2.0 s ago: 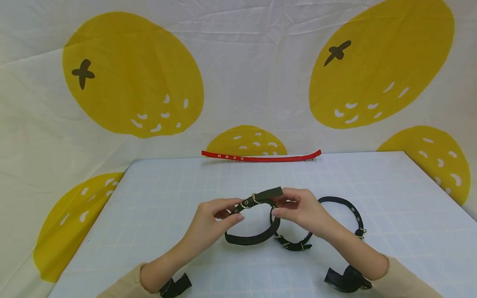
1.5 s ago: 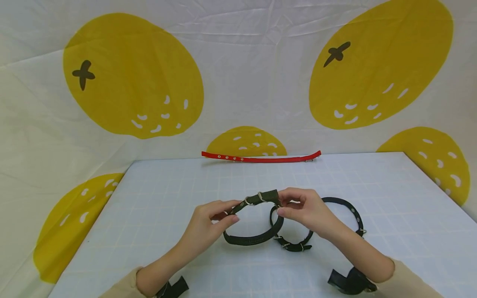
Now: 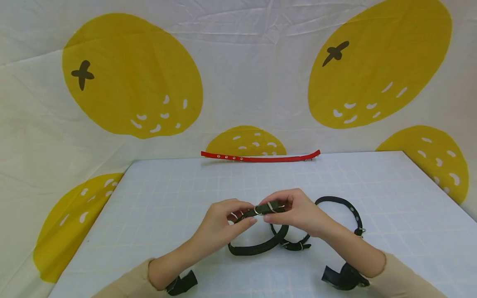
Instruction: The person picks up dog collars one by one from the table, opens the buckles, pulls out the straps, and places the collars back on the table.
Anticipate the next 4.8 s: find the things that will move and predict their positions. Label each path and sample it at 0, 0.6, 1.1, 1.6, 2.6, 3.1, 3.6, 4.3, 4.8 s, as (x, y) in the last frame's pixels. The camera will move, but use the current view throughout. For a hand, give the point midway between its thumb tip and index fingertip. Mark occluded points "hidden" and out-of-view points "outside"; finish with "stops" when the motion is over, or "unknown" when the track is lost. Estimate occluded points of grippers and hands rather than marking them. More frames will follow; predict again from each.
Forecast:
dark green dog collar: (258, 229) (254, 226) (257, 227) (257, 195) (259, 165) stops
left hand: (257, 219) (249, 220) (225, 197) (192, 165) (202, 157) (201, 159) (202, 162) (193, 165) (214, 176)
right hand: (262, 214) (267, 215) (286, 198) (314, 162) (319, 146) (319, 149) (323, 153) (333, 153) (330, 152)

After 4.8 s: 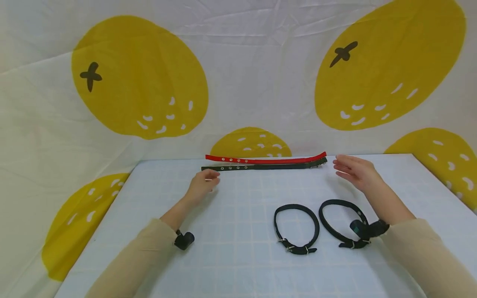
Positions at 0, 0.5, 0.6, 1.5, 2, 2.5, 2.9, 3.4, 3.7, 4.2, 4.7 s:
black dog collar: (297, 229) (297, 229) (297, 229) (295, 230) (289, 227) (283, 222) (279, 223) (278, 225) (281, 225) (284, 229) (282, 232)
left hand: (218, 178) (269, 226) (275, 232) (295, 256) (289, 250) (282, 240) (276, 234) (273, 228) (275, 229) (270, 225) (267, 223)
right hand: (337, 154) (316, 200) (311, 214) (304, 255) (298, 250) (292, 240) (285, 236) (279, 229) (277, 229) (278, 224) (276, 221)

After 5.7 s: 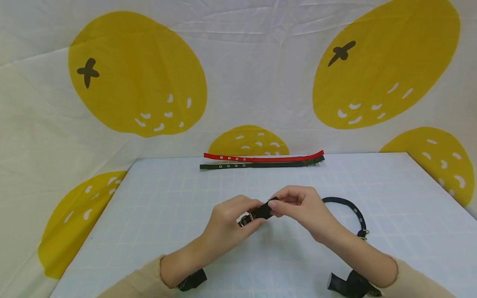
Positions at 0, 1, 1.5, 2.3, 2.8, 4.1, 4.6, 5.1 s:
black dog collar: (259, 215) (255, 221) (256, 226) (256, 223) (260, 217) (261, 220) (266, 223) (264, 219)
left hand: (264, 218) (255, 220) (256, 222) (255, 216) (248, 215) (256, 212) (265, 214) (263, 217)
right hand: (270, 205) (287, 200) (294, 199) (273, 220) (279, 216) (280, 212) (272, 212) (273, 215)

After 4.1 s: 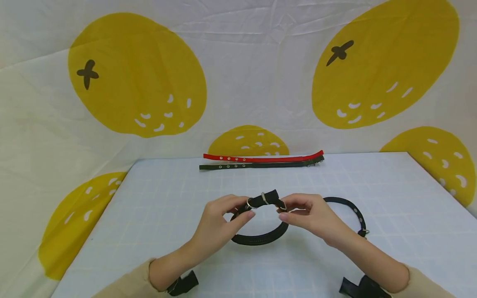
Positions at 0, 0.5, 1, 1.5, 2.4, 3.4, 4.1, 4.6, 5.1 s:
black dog collar: (259, 220) (264, 223) (262, 219) (261, 224) (262, 181) (262, 174) stops
left hand: (254, 212) (263, 214) (261, 217) (247, 209) (198, 164) (200, 168) (201, 168) (198, 173) (190, 171)
right hand: (279, 212) (270, 212) (271, 215) (283, 202) (326, 153) (326, 153) (328, 160) (328, 161) (341, 160)

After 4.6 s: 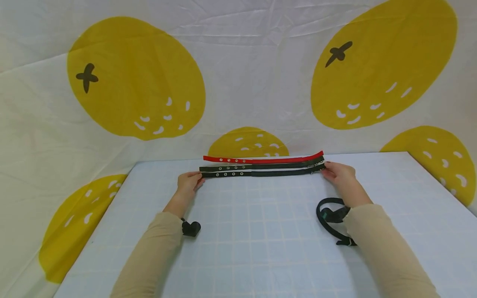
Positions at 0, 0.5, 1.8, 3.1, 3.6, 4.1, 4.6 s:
black dog collar: (341, 222) (341, 222) (341, 222) (325, 217) (306, 215) (285, 207) (279, 200)
left hand: (198, 174) (190, 173) (302, 212) (307, 211) (286, 208) (264, 200) (257, 194)
right hand: (328, 162) (341, 161) (357, 208) (340, 206) (319, 202) (307, 190) (291, 222)

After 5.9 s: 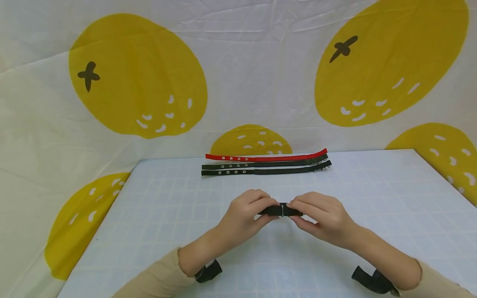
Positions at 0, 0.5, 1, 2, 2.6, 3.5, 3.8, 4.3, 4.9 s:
black dog collar: (282, 209) (280, 212) (282, 216) (283, 221) (272, 211) stops
left hand: (279, 216) (278, 218) (279, 217) (275, 212) (258, 199) (266, 202) (266, 201) (265, 202) (260, 201)
right hand: (291, 216) (293, 210) (294, 205) (289, 203) stops

